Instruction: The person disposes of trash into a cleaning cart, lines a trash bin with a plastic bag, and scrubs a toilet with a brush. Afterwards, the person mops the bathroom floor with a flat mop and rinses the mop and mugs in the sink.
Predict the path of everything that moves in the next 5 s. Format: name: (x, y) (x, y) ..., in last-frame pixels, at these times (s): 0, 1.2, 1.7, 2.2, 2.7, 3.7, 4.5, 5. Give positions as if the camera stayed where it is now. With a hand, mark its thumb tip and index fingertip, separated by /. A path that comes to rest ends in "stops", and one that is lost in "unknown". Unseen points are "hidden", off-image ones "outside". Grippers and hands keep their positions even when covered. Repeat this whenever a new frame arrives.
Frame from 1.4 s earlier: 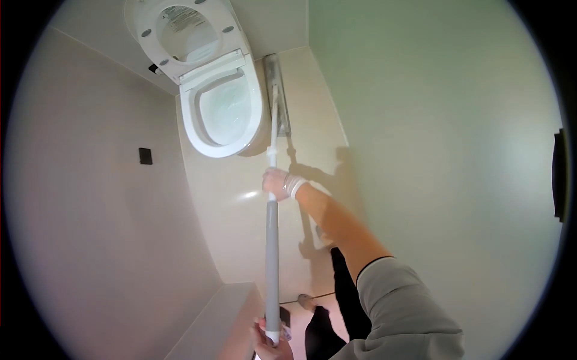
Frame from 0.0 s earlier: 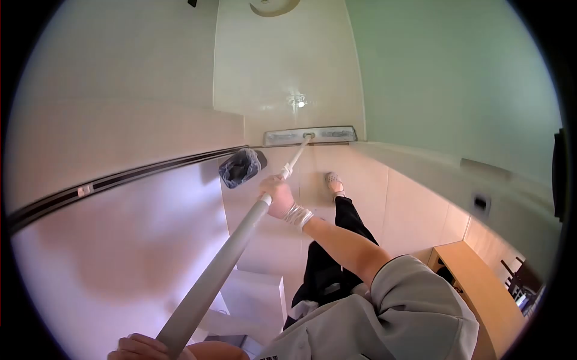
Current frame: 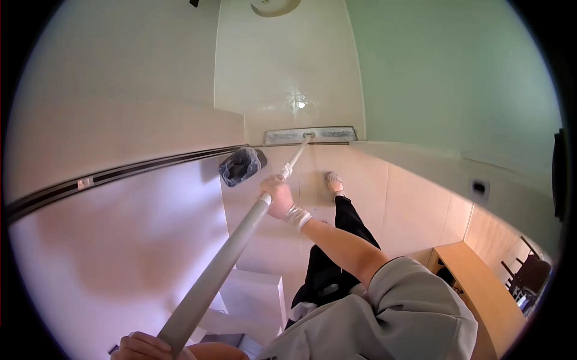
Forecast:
flat mop with long handle: (309, 136) (501, 139) (478, 196) (423, 223) (502, 157) (479, 297) outside (380, 346)
right hand: (257, 199)/(262, 195) (422, 221)/(424, 217) (394, 251)/(396, 245) (355, 312)/(354, 308) (468, 220)/(465, 218) (415, 322)/(419, 322) (367, 355)/(367, 354) unknown

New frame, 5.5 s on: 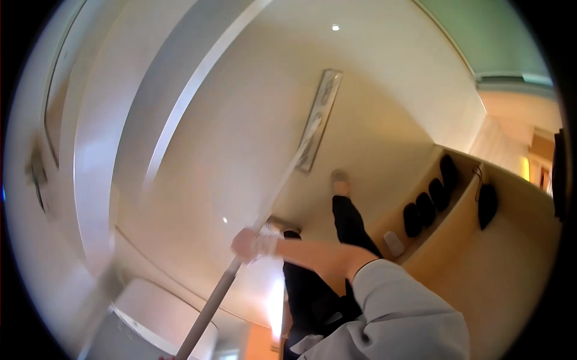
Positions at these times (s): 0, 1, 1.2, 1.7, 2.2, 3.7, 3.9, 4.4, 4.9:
flat mop with long handle: (319, 120) (316, 349) (267, 352) (218, 345) (198, 338) (118, 283) (144, 310) (165, 308) (205, 334)
right hand: (250, 256)/(251, 254) (279, 275)/(281, 278) (246, 294)/(246, 298) (193, 294)/(197, 295) (163, 301)/(165, 300) (85, 267)/(85, 264) (114, 283)/(115, 281) (123, 281)/(124, 281) unknown

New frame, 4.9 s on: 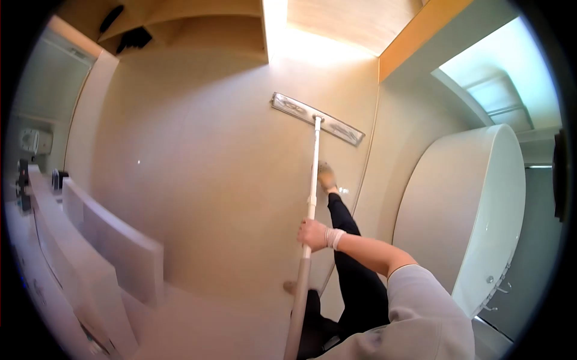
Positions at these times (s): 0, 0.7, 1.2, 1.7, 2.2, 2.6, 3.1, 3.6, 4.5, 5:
flat mop with long handle: (313, 95) outside outside hidden hidden hidden hidden (32, 240) (41, 239) (43, 240)

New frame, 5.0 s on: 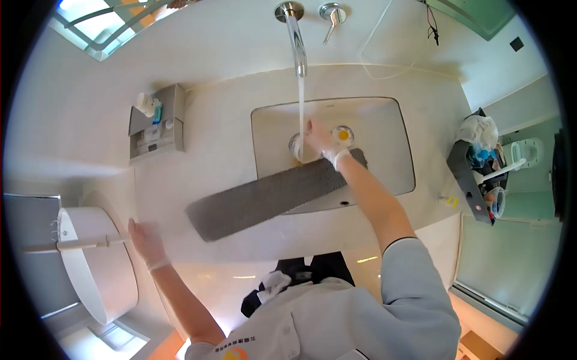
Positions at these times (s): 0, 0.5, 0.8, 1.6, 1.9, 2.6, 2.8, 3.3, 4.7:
flat mop with long handle: (275, 195) (277, 186) (278, 189) (276, 170) (279, 155) (271, 169) (271, 176) (271, 180) (271, 146)
white mug with yellow handle: (306, 148) (320, 140) (320, 140) (315, 123) (331, 136) (391, 97) (409, 94) (414, 90) (414, 90)
left hand: (130, 217)/(137, 233) (134, 210)/(141, 226) (131, 214)/(138, 230) (135, 184)/(141, 197) (132, 156)/(137, 168) (110, 181)/(119, 187) (106, 189)/(114, 194) (106, 200)/(114, 204) (108, 160)/(112, 164)
right hand: (298, 146)/(307, 128) (341, 119)/(342, 117) (346, 130)/(338, 126) (328, 130)/(328, 127) (332, 147)/(335, 146) (397, 102)/(397, 109) (411, 102)/(408, 112) (368, 123)/(368, 118) (504, 183)/(503, 185)

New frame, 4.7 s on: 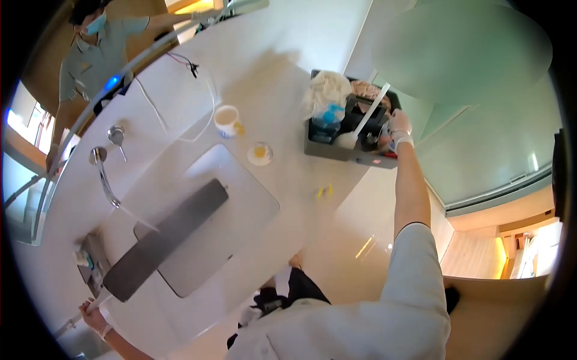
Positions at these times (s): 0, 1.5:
flat mop with long handle: (167, 239) (144, 258)
left hand: (81, 304)/(84, 305) (65, 307)/(77, 318)
right hand: (389, 114)/(392, 116) (204, 227)/(206, 221)

